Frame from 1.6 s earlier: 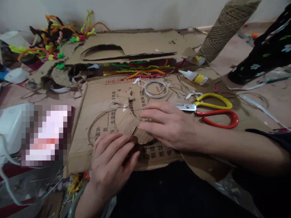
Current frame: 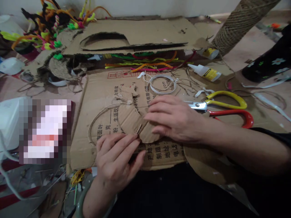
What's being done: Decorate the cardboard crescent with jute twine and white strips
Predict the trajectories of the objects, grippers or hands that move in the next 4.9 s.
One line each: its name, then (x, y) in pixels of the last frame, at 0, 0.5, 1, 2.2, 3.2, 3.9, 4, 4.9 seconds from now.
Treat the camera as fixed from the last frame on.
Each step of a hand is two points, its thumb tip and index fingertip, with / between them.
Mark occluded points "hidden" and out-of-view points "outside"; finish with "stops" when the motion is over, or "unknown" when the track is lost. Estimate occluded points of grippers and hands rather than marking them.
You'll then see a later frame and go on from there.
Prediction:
cardboard crescent with twine loop: (139, 128) (141, 127) (135, 125) (140, 122) (135, 121) (140, 122) stops
left hand: (140, 148)/(141, 141) (138, 148)/(141, 142) (134, 145)/(138, 140) (135, 143)/(140, 138) (140, 144)/(141, 136) (139, 145)/(141, 138) (139, 144)/(140, 138) (174, 157)/(179, 155)
right hand: (153, 130)/(146, 119) (171, 105)/(166, 104) (165, 112)/(154, 107) (172, 108)/(156, 109) (154, 127)/(148, 131) (163, 117)/(156, 118) (165, 116)/(157, 116) (258, 103)/(246, 102)

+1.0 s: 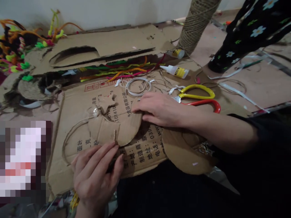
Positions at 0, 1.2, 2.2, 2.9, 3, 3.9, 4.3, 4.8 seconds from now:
cardboard crescent with twine loop: (116, 133) (121, 129) (116, 130) (120, 130) stops
cardboard crescent with printed back: (180, 155) (180, 155) (180, 155) (180, 155) (180, 155) (180, 155) (185, 153) (229, 112)
left hand: (118, 154)/(120, 148) (119, 151)/(122, 146) (122, 152)/(122, 144) (121, 153)/(121, 145) (121, 152)/(120, 146) (154, 158)/(158, 154) (157, 158)/(159, 153) (156, 156)/(158, 152)
right hand: (142, 115)/(131, 113) (146, 111)/(132, 115) (131, 133)/(128, 137) (136, 122)/(129, 124) (137, 120)/(130, 122) (215, 94)/(207, 94) (211, 174)/(192, 146) (255, 133)/(240, 122)

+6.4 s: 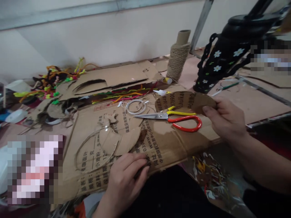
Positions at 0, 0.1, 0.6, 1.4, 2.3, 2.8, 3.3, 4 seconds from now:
cardboard crescent with printed back: (184, 100) (170, 97) (105, 94) (87, 111) stops
small glue bottle with yellow label: (161, 93) (161, 93) (161, 93) hidden (167, 91) (170, 85) stops
left hand: (145, 166)/(148, 164) (145, 166)/(149, 165) (147, 169)/(148, 168) (147, 169)/(149, 167) (156, 162)/(159, 161) (153, 161)/(158, 160) (153, 161)/(158, 160) (155, 165)/(159, 161)
right hand: (203, 106)/(199, 99) (187, 102)/(184, 97) (122, 100)/(117, 94) (145, 104)/(143, 103) (168, 97)/(166, 94) (168, 95)/(167, 89) (172, 94)/(172, 87) unknown

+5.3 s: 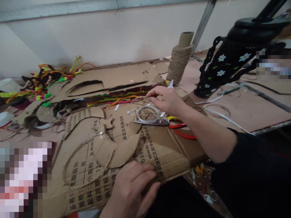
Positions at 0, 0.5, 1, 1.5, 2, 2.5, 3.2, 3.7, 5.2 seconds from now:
thin roll of white tape: (148, 114) (144, 114) (140, 113) (143, 109) (150, 141) (150, 148) (159, 169) (169, 163) (147, 119)
left hand: (155, 181)/(159, 176) (155, 181)/(159, 177) (155, 181)/(159, 177) (156, 181)/(158, 176) (132, 181)/(134, 169) (135, 166)/(133, 158) (135, 154)/(134, 156) (137, 174)/(148, 162) (142, 136)/(146, 138)
right hand: (150, 98)/(147, 98) (144, 117)/(146, 117) (147, 114)/(147, 117) (149, 106)/(151, 111) (148, 123)/(151, 129) (146, 128)/(149, 135) (144, 148)/(140, 152) (151, 143)/(144, 151) (149, 132)/(150, 135)

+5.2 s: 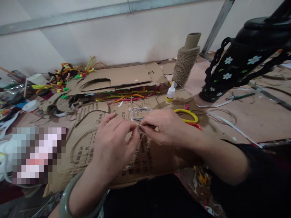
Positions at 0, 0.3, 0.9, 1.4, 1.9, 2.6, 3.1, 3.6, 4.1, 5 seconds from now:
thin roll of white tape: (142, 116) (145, 112) (154, 98) (154, 102) (154, 105) stops
short white tape strip: hidden hidden (108, 141) (114, 140) (114, 143) (131, 131) (129, 136) (129, 139) (130, 139) (130, 141)
left hand: (136, 130)/(138, 132) (136, 126)/(139, 131) (103, 139)/(108, 143) (109, 139)/(115, 134) (111, 142)/(115, 134) (126, 140)/(128, 140) (122, 139)/(124, 135) (127, 141)/(128, 141) (129, 142)/(130, 142) (130, 143)/(130, 145)
right hand: (142, 127)/(143, 130) (143, 127)/(143, 131) (148, 104)/(149, 106) (136, 113)/(133, 114) (123, 127)/(124, 131) (136, 121)/(132, 115) (131, 133)/(134, 136) (132, 134)/(134, 138) (132, 134)/(134, 139) (134, 136)/(134, 140)

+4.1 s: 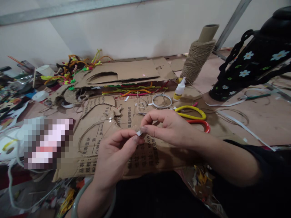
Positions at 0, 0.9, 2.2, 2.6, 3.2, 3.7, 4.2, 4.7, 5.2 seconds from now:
left hand: (139, 135)/(139, 135) (139, 137)/(139, 138) (139, 137)/(139, 139) (137, 135)/(138, 139) (138, 134)/(138, 133) (136, 133)/(136, 130) (141, 132)/(142, 138) (133, 131)/(134, 133) (137, 132)/(137, 133)

